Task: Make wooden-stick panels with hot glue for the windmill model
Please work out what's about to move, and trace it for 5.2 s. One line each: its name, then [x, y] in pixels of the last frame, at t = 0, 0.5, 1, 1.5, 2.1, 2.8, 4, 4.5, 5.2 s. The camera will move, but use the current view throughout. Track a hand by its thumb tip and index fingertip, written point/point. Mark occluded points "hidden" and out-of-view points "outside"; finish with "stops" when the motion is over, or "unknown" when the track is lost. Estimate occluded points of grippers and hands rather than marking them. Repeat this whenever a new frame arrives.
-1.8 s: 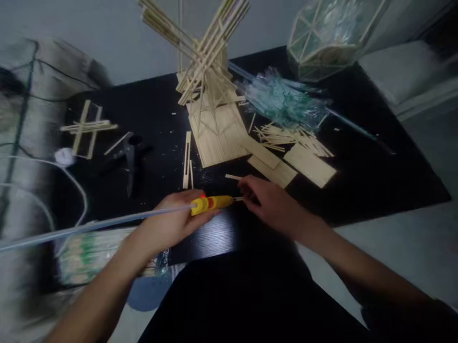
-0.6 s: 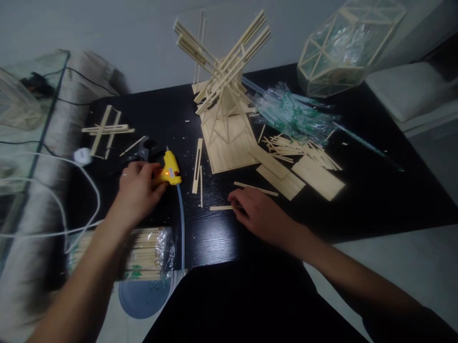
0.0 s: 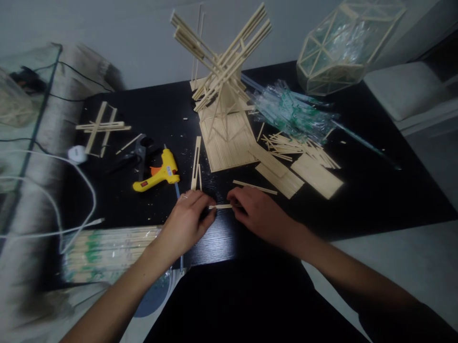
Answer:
right hand: [236, 206]/[228, 204] [230, 205]/[223, 205] [227, 206]/[222, 208] stops

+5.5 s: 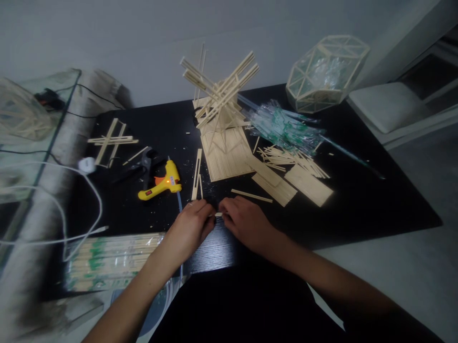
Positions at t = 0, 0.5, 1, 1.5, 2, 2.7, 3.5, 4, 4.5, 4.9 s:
narrow wooden stick strip: [219, 214] [220, 214] [221, 214] [226, 214] [227, 213] [227, 213] [226, 207] stops
narrow wooden stick strip: [252, 195] [252, 195] [252, 195] [252, 195] [252, 195] [248, 195] [246, 208] stops
left hand: [211, 217]/[213, 221] [211, 216]/[213, 221] [212, 216]/[213, 222] [213, 216]/[213, 222] [218, 215]/[217, 219] [217, 215]/[214, 219] [217, 226]/[216, 228] [178, 196]/[180, 188] [166, 188]/[163, 177] [172, 190]/[167, 182]
right hand: [225, 214]/[221, 216] [225, 214]/[222, 215] [227, 213]/[223, 214] [244, 213]/[241, 212] [245, 212]/[242, 213] [246, 210]/[246, 209] [246, 210]/[239, 206] [242, 225]/[235, 198] [242, 232]/[230, 186] [241, 233]/[234, 187]

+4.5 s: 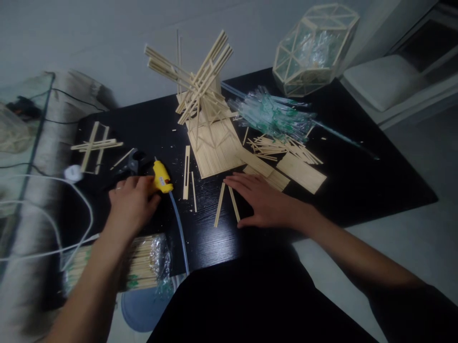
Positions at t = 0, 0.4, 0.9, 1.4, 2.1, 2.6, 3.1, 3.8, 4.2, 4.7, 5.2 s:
yellow hot glue gun: [162, 177] [153, 183] [162, 184] [171, 189] [173, 193] [177, 197] [172, 206] [177, 208] stops
narrow wooden stick strip: [234, 203] [234, 204] [224, 205] [216, 203] [217, 198] [217, 191] [217, 189] [216, 188] [218, 191] stops
left hand: [156, 189]/[153, 179] [159, 192]/[155, 184] [173, 189]/[177, 191] [179, 196]/[180, 192] [180, 197]/[183, 199] [183, 202]/[186, 207] [175, 212]/[183, 216] [180, 214]/[183, 217] [181, 216]/[185, 216] [181, 215]/[186, 214] [182, 213]/[183, 221]
right hand: [237, 226]/[220, 181] [235, 228]/[224, 182] [221, 230]/[217, 186] [221, 233]/[212, 184] [219, 223]/[215, 182] [219, 220]/[219, 176] [222, 223]/[224, 175] [223, 225]/[225, 177] [224, 228]/[228, 183] [223, 227]/[228, 186] [223, 230]/[228, 188]

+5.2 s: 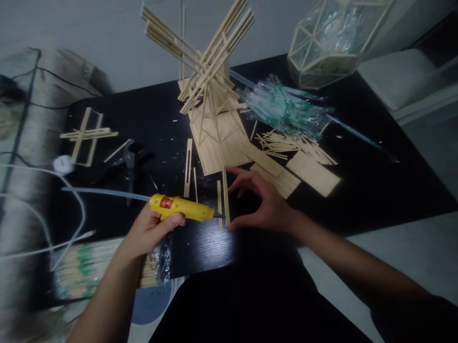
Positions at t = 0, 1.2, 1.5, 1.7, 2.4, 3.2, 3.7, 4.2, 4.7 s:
yellow hot glue gun: [180, 208] [175, 197] [173, 194] [172, 193] [168, 189] [164, 176] stops
narrow wooden stick strip: [226, 197] [224, 206] [224, 208] [223, 210] [222, 215] [231, 207] stops
left hand: [183, 214]/[184, 222] [180, 202]/[179, 215] [179, 198]/[178, 214] [178, 196]/[177, 213] [174, 192]/[175, 210] [155, 190]/[154, 173] [222, 229]/[225, 194] [227, 234]/[223, 194] [230, 234]/[225, 194]
right hand: [229, 236]/[235, 189] [230, 243]/[233, 197] [230, 246]/[232, 198] [230, 247]/[230, 199] [230, 254]/[224, 197] [236, 238]/[233, 202] [233, 239]/[233, 202] [232, 239]/[231, 201] [230, 238]/[227, 201]

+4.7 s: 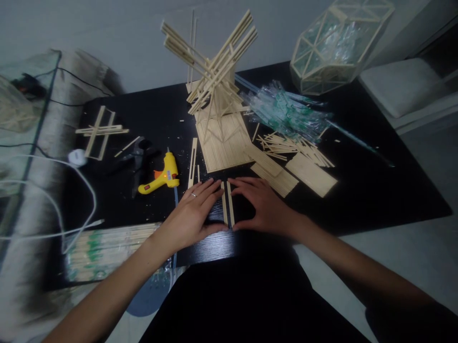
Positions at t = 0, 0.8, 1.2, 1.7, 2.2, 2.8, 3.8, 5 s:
left hand: [229, 228]/[227, 191] [232, 227]/[231, 190] [233, 229]/[232, 192] [231, 231]/[230, 192] [228, 226]/[230, 195] [228, 227]/[229, 195] [232, 226]/[231, 199] [233, 226]/[233, 196]
right hand: [230, 232]/[228, 197] [232, 232]/[227, 197] [232, 231]/[225, 195] [234, 228]/[226, 197] [233, 222]/[226, 196] stops

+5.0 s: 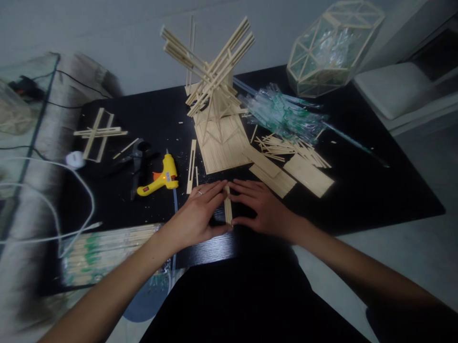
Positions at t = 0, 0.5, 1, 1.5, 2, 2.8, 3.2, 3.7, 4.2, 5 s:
right hand: [231, 221]/[224, 197] [231, 221]/[224, 197] [232, 220]/[225, 205] stops

